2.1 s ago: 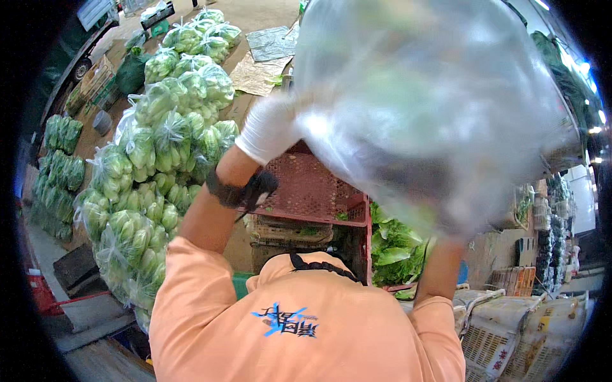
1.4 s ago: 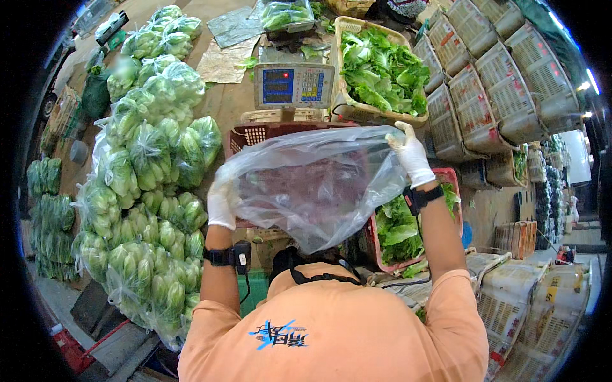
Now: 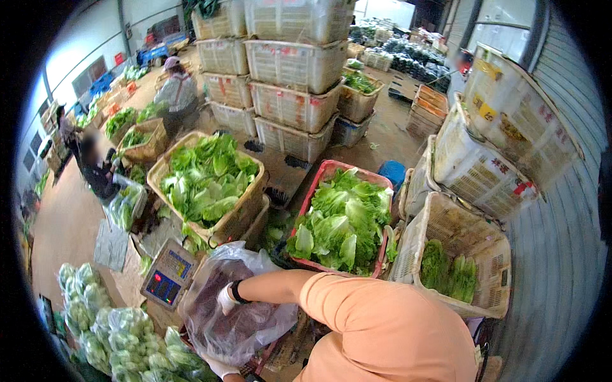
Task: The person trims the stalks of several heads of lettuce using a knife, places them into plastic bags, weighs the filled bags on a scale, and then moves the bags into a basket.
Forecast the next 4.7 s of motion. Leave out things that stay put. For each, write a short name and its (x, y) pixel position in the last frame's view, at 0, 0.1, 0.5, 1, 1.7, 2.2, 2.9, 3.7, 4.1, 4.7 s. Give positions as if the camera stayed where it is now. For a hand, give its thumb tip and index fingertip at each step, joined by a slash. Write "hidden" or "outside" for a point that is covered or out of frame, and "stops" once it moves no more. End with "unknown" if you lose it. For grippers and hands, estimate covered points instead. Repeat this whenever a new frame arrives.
head of green lettuce: (436, 269) (436, 269) (436, 269) (436, 269) (420, 255) (441, 243) (378, 271) (375, 257) (370, 262) (365, 252)
knife with yellow handle: hidden hidden hidden (451, 193) (451, 193) (451, 193) (448, 193) (392, 217) (381, 223) (373, 221)
left hand: (199, 346)/(206, 333) (193, 347)/(198, 336) (182, 324)/(164, 321) (334, 242)/(315, 217) (382, 254)/(373, 236) (429, 229)/(422, 223) (371, 243)/(371, 244) (379, 240)/(369, 233) (371, 242)/(362, 237) (374, 237)/(358, 230)
right hand: (226, 314)/(228, 307) (223, 330)/(217, 324) (328, 281)/(319, 269) (473, 258)/(468, 257) (413, 253)/(427, 251) (458, 243)/(441, 238) (449, 198)/(452, 194) (396, 223)/(392, 215) (392, 228)/(385, 217) (385, 225)/(380, 215)

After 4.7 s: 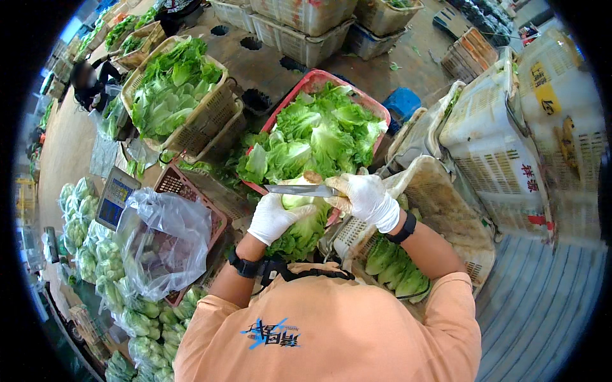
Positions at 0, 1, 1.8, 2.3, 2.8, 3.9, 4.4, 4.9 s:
head of green lettuce: (301, 218) (305, 230) (307, 219) (294, 220) (295, 225) (304, 223) (296, 222) (295, 216)
knife with yellow handle: (311, 191) (306, 173) (302, 144) (330, 120) (306, 174) (309, 147) (300, 143) (328, 135)
left hand: (312, 208)/(300, 188) (277, 184)/(305, 191) (281, 194)/(301, 192) (271, 181)/(299, 180) (287, 188)/(314, 194) (286, 209)/(302, 207) (274, 204)/(296, 203) (276, 192)/(308, 191)
right hand: (331, 199)/(331, 182) (304, 194)/(315, 184) (311, 159)/(309, 166) (324, 142)/(334, 131) (307, 196)/(298, 183) (305, 172)/(315, 178) (321, 165)/(325, 160) (320, 157)/(318, 164)

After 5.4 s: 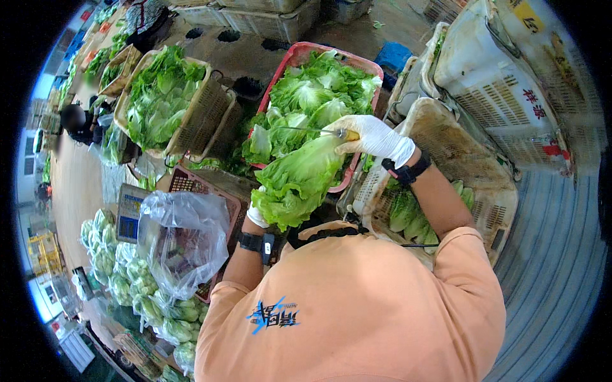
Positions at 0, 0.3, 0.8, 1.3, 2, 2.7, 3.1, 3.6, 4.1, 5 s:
head of green lettuce: (296, 181) (295, 191) (293, 189) (305, 189) (307, 178) (162, 265) (189, 229) (191, 221) (187, 225) (187, 225)
knife with yellow handle: (327, 132) (341, 134) (351, 92) (325, 105) (350, 131) (333, 146) (342, 133) (437, 157) (441, 181) (418, 157)
left hand: (267, 177)/(288, 168) (262, 200)/(287, 180) (267, 206)/(285, 176) (304, 187)/(306, 144) (321, 178)/(304, 151) (144, 281)/(141, 263) (190, 203)/(185, 196) (189, 236)/(185, 241) (267, 182)/(275, 193) (302, 225)/(305, 224)
right hand: (338, 149)/(332, 130) (339, 151)/(336, 135) (350, 105)/(340, 111) (319, 144)/(314, 132) (357, 141)/(362, 135) (339, 164)/(335, 168) (347, 155)/(343, 156) (428, 163)/(426, 164) (438, 190)/(440, 190) (404, 171)/(409, 168)

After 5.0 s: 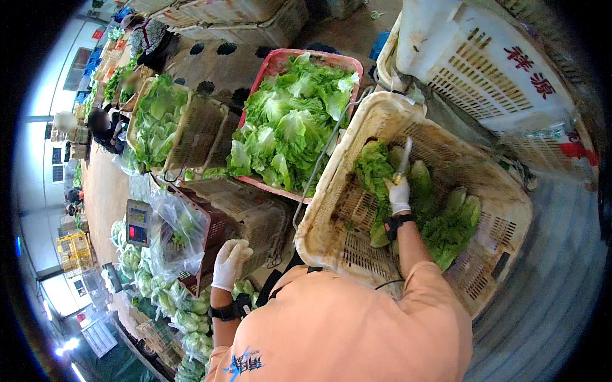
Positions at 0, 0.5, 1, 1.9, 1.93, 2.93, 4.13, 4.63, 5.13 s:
knife with yellow handle: (404, 162) (432, 191) (270, 191) (296, 158) (289, 154) (255, 139) (224, 121) (274, 127) (240, 143)
large head of green lettuce: (375, 170) (356, 209) (233, 226) (223, 220) (224, 218) (247, 208) (216, 189) (212, 173) (207, 175)
left hand: (239, 245)/(244, 243) (283, 208)/(314, 174) (220, 217)/(229, 185) (215, 209)/(220, 185) (215, 207)/(221, 184) (237, 163)/(235, 137) (224, 196)/(212, 164) (203, 186)/(165, 159) (204, 185)/(219, 174)
right hand: (385, 180)/(394, 175) (399, 216)/(384, 206) (268, 199)/(265, 186) (311, 162)/(316, 161) (304, 161)/(310, 159) (253, 176)/(255, 158) (225, 144)/(240, 136) (261, 156)/(267, 154) (238, 166)/(250, 155)

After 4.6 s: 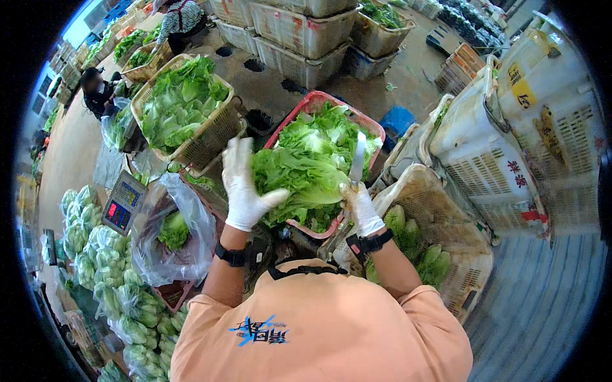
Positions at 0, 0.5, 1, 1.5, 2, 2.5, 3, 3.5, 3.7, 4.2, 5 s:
knife with yellow handle: (358, 164) (327, 165) (350, 141) (311, 180) (355, 145) (312, 182) (335, 129) (313, 184) (290, 191) (325, 176) (324, 170)
large head of green lettuce: (298, 181) (270, 180) (257, 188) (259, 191) (259, 192) (253, 189) (260, 194) (258, 182) (265, 184) (279, 182) (267, 186)
left hand: (281, 190)/(255, 145) (248, 189)/(264, 184) (224, 201)/(245, 186) (227, 203)/(247, 189) (222, 203)/(244, 188) (231, 199)/(246, 187) (233, 202)/(248, 192) (232, 188)/(248, 181) (240, 181)/(257, 177) (255, 183)/(271, 182) (242, 188)/(243, 172)
right hand: (339, 183)/(337, 183) (320, 185)/(328, 179) (337, 156)/(340, 159) (308, 195)/(309, 185) (337, 160)/(338, 159) (296, 191)/(302, 167) (313, 159)/(311, 153) (305, 196)/(307, 176) (307, 200)/(301, 174) (314, 181)/(316, 169) (329, 180)/(317, 190)

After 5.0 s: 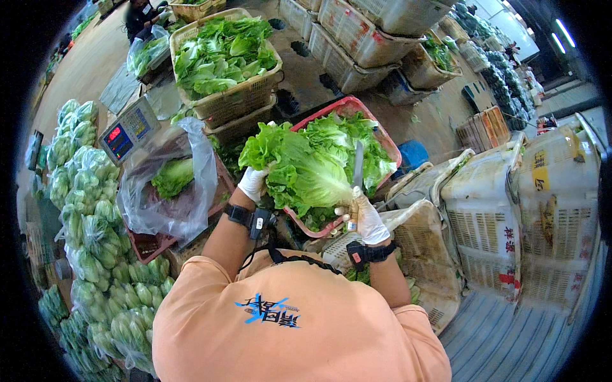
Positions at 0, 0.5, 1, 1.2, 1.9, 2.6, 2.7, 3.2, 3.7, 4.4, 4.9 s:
knife with yellow handle: (357, 177) (382, 188) (393, 196) (389, 201) (392, 210) (355, 174) (363, 174) (370, 190) (337, 169) (393, 163) (365, 162)
large head of green lettuce: (298, 170) (340, 153) (342, 157) (330, 155) (350, 167) (319, 135) (315, 136) (297, 131) (310, 134) (302, 132) (329, 122)
left hand: (273, 162)/(278, 147) (327, 166)/(326, 138) (343, 189)/(339, 144) (350, 178)/(346, 153) (308, 127)/(298, 111) (297, 151)/(321, 144) (291, 146)/(317, 140) (273, 134)/(303, 124) (281, 143)/(316, 138) (277, 136)/(306, 128) (300, 135)/(320, 130)
right hand: (359, 188)/(342, 192) (367, 196)/(370, 185) (361, 200)/(371, 186) (358, 204)/(365, 192) (366, 211)/(372, 204) (335, 187)/(341, 179) (334, 185)/(340, 178) (364, 180)/(358, 182) (330, 174)/(340, 170) (372, 166)/(370, 169) (342, 177)/(341, 173)

